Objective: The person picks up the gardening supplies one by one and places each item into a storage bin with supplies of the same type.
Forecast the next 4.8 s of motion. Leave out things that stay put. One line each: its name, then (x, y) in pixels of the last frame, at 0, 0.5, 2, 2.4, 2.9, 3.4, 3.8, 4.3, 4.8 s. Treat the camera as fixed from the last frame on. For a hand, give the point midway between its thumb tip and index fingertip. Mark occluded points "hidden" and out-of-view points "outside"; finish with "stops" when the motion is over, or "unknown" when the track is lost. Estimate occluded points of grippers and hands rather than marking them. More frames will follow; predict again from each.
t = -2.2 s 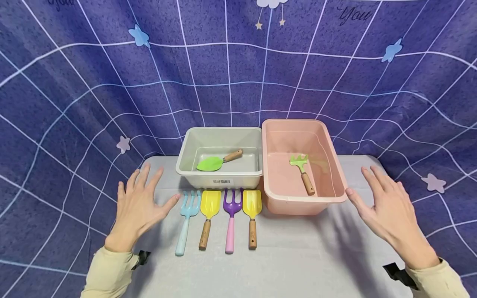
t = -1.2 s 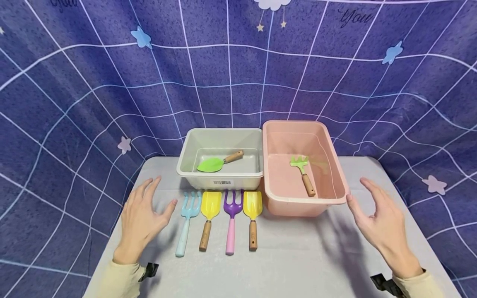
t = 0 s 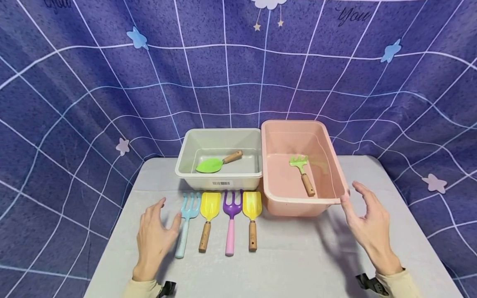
light blue garden fork: (186, 222) (186, 222) (186, 222) (186, 221) (183, 219) (178, 219) (173, 219) stops
left hand: (166, 206) (172, 219) (179, 228) (179, 229) (172, 226) (167, 225) (163, 224) stops
right hand: (344, 190) (336, 194) stops

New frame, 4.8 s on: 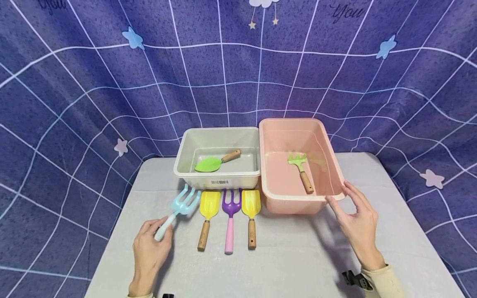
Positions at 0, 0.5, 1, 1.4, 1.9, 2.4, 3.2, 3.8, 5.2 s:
light blue garden fork: (173, 216) (178, 215) (181, 213) (183, 212) (185, 209) (184, 206) (187, 198) (191, 192) (205, 181)
left hand: (163, 222) (167, 220) (170, 219) (171, 217) (173, 215) (171, 213) (174, 205) (178, 199) (193, 188)

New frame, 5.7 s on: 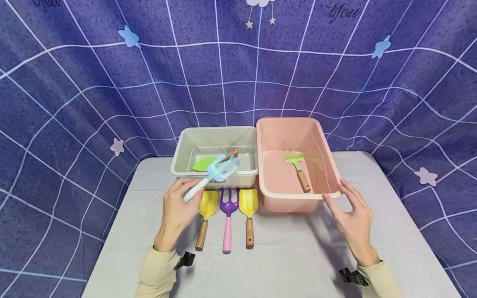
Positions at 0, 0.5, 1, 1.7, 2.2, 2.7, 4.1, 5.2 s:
light blue garden fork: (208, 178) (213, 177) (220, 174) (227, 173) (232, 170) (237, 165) (256, 157) (265, 151)
left hand: (196, 185) (201, 183) (209, 179) (217, 177) (220, 174) (227, 167) (246, 161) (255, 154)

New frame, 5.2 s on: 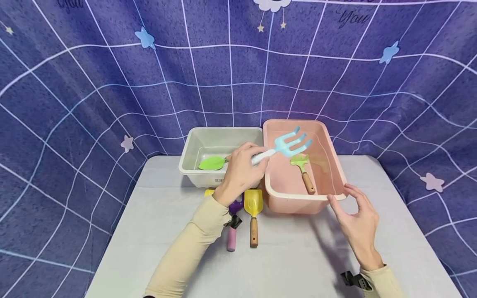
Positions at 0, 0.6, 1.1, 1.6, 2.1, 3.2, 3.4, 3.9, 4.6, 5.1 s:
light blue garden fork: (273, 151) (277, 147) (284, 148) (291, 147) (291, 145) (294, 149) (296, 151) (298, 152) (291, 175) (291, 175)
left hand: (262, 154) (267, 149) (276, 150) (283, 150) (283, 148) (289, 152) stops

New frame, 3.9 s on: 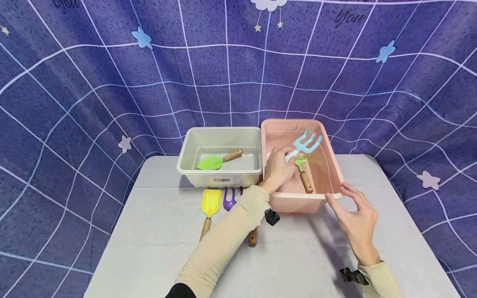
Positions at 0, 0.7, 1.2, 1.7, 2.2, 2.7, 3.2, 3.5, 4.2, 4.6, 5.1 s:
light blue garden fork: (296, 151) (288, 175) stops
left hand: (289, 153) (290, 151) (288, 151) (288, 151) (284, 153) (280, 155) (275, 158) (268, 159) (257, 166) (256, 168) (250, 173)

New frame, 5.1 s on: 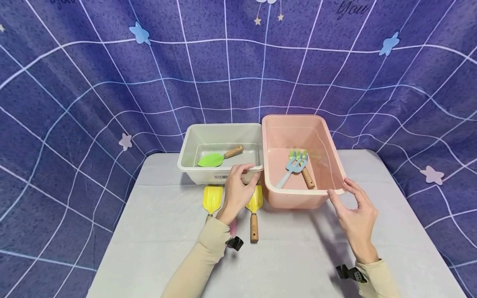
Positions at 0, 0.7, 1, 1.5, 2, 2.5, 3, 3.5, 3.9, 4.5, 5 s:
left hand: (251, 171) (240, 175) (236, 176) (230, 181) (225, 183) (218, 182) (216, 186) (213, 190) (208, 194) (208, 196) (208, 200)
right hand: (332, 187) (331, 189) (326, 190) (319, 190) (309, 192) (292, 195) (274, 198) (255, 205) (246, 204) (239, 193) (234, 183)

